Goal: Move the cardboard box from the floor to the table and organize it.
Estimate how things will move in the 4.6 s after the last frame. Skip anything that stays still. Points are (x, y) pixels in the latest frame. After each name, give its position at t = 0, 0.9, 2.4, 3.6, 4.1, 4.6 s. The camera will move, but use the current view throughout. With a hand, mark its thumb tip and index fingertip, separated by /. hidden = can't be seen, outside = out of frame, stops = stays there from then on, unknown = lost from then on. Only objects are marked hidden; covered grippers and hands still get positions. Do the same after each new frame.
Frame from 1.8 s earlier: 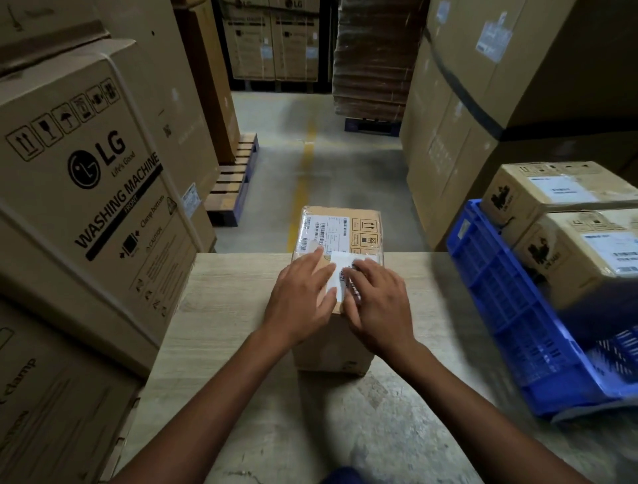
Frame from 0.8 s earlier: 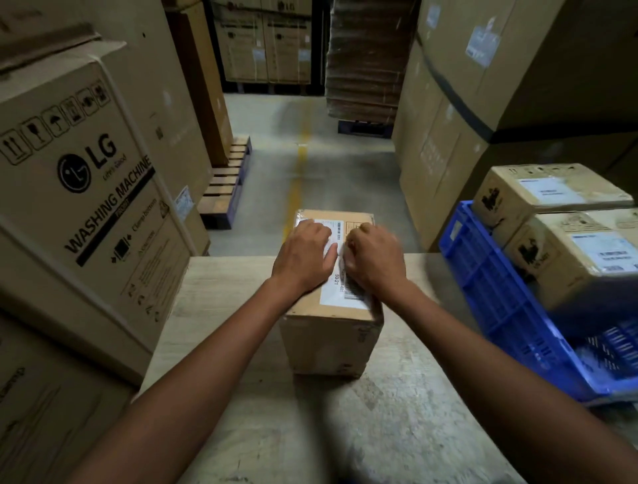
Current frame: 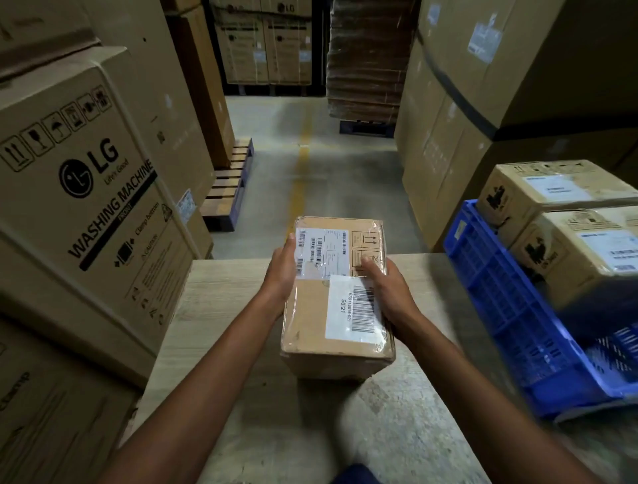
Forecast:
brown cardboard box with shipping labels: (338, 294) (351, 324) (347, 298) (347, 285) stops
left hand: (292, 230)/(311, 249) (298, 311)/(331, 317) (295, 241)/(305, 251) (337, 280)/(327, 284) (349, 249)/(345, 236) (326, 243)/(317, 236)
right hand: (360, 259)/(360, 259) (400, 306)/(374, 320) (403, 239)/(373, 250) (355, 289)/(365, 286) (352, 252)/(358, 245) (352, 260)/(357, 245)

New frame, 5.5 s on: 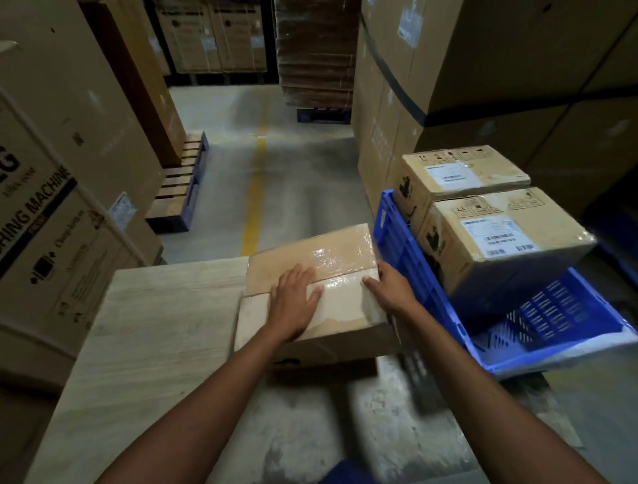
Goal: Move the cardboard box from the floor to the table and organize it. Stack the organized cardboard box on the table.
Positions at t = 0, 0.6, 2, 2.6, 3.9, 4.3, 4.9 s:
brown cardboard box with shipping labels: (317, 294) (253, 315) (126, 280) (136, 291) stops
left hand: (319, 284)/(311, 267) (238, 320)/(222, 295) (105, 268)/(106, 244) (314, 345)/(321, 291) outside outside outside
right hand: (362, 276)/(363, 265) (288, 314)/(309, 281) (137, 275)/(167, 248) (326, 371)/(371, 327) outside outside outside

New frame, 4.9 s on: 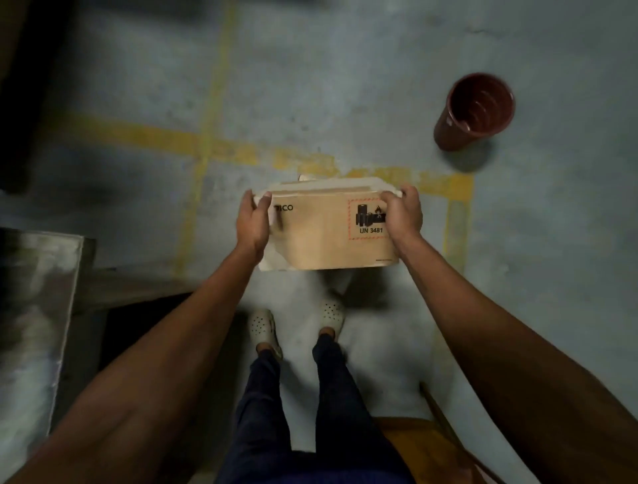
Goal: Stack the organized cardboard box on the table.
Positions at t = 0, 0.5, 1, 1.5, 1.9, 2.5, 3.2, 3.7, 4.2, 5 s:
brown PICO cardboard box with torn tape marks: (327, 226) (243, 286) outside outside outside outside outside outside outside outside
left hand: (267, 193)/(252, 191) (80, 326)/(56, 307) outside outside outside outside outside outside outside outside
right hand: (382, 192)/(394, 189) (290, 282)/(308, 274) outside outside outside outside outside outside outside outside

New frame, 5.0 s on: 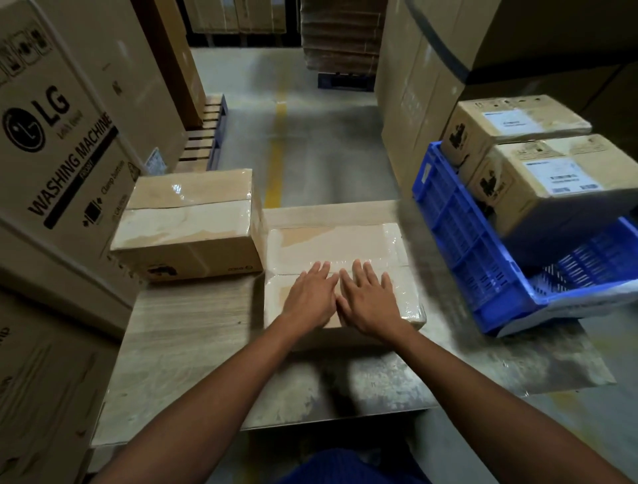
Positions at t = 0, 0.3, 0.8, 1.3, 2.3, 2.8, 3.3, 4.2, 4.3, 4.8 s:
brown PICO cardboard box with torn tape marks: (341, 281) (341, 279) (339, 279) (338, 278) (337, 283) (343, 269) (341, 253) stops
left hand: (331, 286)/(336, 267) (339, 316)/(340, 305) (378, 313)/(376, 291) (376, 301)/(371, 271) (324, 261)/(312, 242) (284, 223)/(258, 217) (273, 231)/(263, 236) (303, 277)/(301, 257) (304, 270)/(302, 261) (303, 237)/(299, 234)
right hand: (337, 291)/(344, 268) (348, 316)/(349, 299) (388, 312)/(390, 295) (376, 284)/(382, 267) (376, 264)/(387, 244) (389, 230)/(419, 216) (410, 223)/(425, 239) (320, 289)/(320, 258) (319, 283)/(321, 259) (313, 245)/(322, 238)

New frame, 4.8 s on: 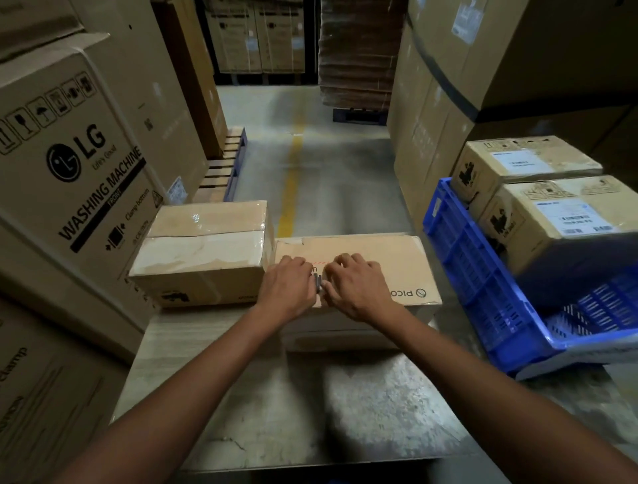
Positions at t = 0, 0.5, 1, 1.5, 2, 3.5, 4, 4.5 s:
left hand: (313, 271)/(309, 267) (333, 263)/(323, 244) (361, 269)/(356, 258) (362, 286)/(354, 286) (379, 303)/(375, 298) (334, 264)/(315, 236) (315, 261)/(282, 236) (301, 260)/(286, 262)
right hand: (322, 279)/(331, 271) (331, 275)/(336, 246) (357, 272)/(361, 246) (363, 289)/(363, 283) (392, 297)/(392, 300) (339, 265)/(359, 240) (384, 264)/(426, 247) (411, 252)/(435, 253)

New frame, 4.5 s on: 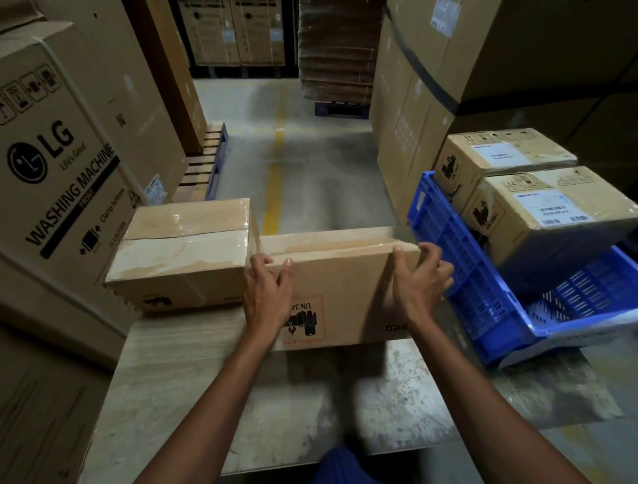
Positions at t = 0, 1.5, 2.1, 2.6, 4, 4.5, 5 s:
left hand: (287, 260)/(272, 262) (304, 319)/(302, 293) (309, 287)/(298, 266) (329, 281)/(322, 257) (370, 328)/(373, 306) (371, 311)/(369, 290) (370, 284)/(365, 264)
right hand: (397, 247)/(420, 247) (309, 319)/(314, 295) (305, 303)/(312, 273) (320, 298)/(336, 259) (377, 327)/(384, 307) (375, 313)/(379, 297) (372, 285)/(376, 267)

